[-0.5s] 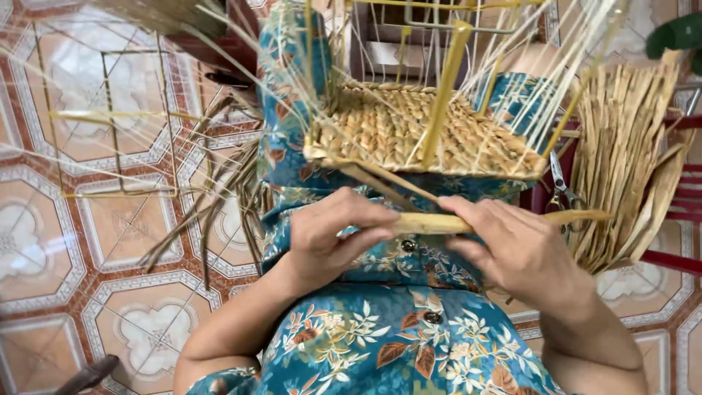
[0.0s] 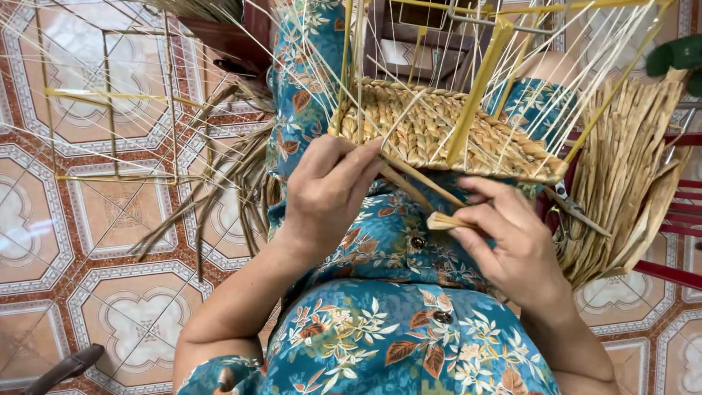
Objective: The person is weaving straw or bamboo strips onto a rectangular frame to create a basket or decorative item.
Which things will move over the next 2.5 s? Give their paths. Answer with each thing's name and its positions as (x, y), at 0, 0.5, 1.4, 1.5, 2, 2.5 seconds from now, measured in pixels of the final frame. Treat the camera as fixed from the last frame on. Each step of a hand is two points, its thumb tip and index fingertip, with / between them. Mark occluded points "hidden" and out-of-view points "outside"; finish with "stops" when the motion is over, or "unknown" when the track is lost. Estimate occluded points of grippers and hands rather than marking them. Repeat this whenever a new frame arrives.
wire basket frame with woven straw base: (441, 126) (438, 126) (451, 118) (454, 118) (456, 122) (461, 123)
flat dried straw strip: (452, 223) (487, 127) (423, 157) (440, 165) (451, 167) (453, 165)
left hand: (378, 158)/(377, 138) (378, 161)/(379, 155) (381, 174)/(382, 170) (382, 171)/(383, 165) (387, 143)/(379, 136) (402, 151)/(402, 145)
right hand: (455, 220)/(461, 205) (509, 138)/(514, 128) (392, 158)/(396, 135) (393, 152)/(398, 139) (415, 206)/(429, 182) (485, 185)/(469, 170)

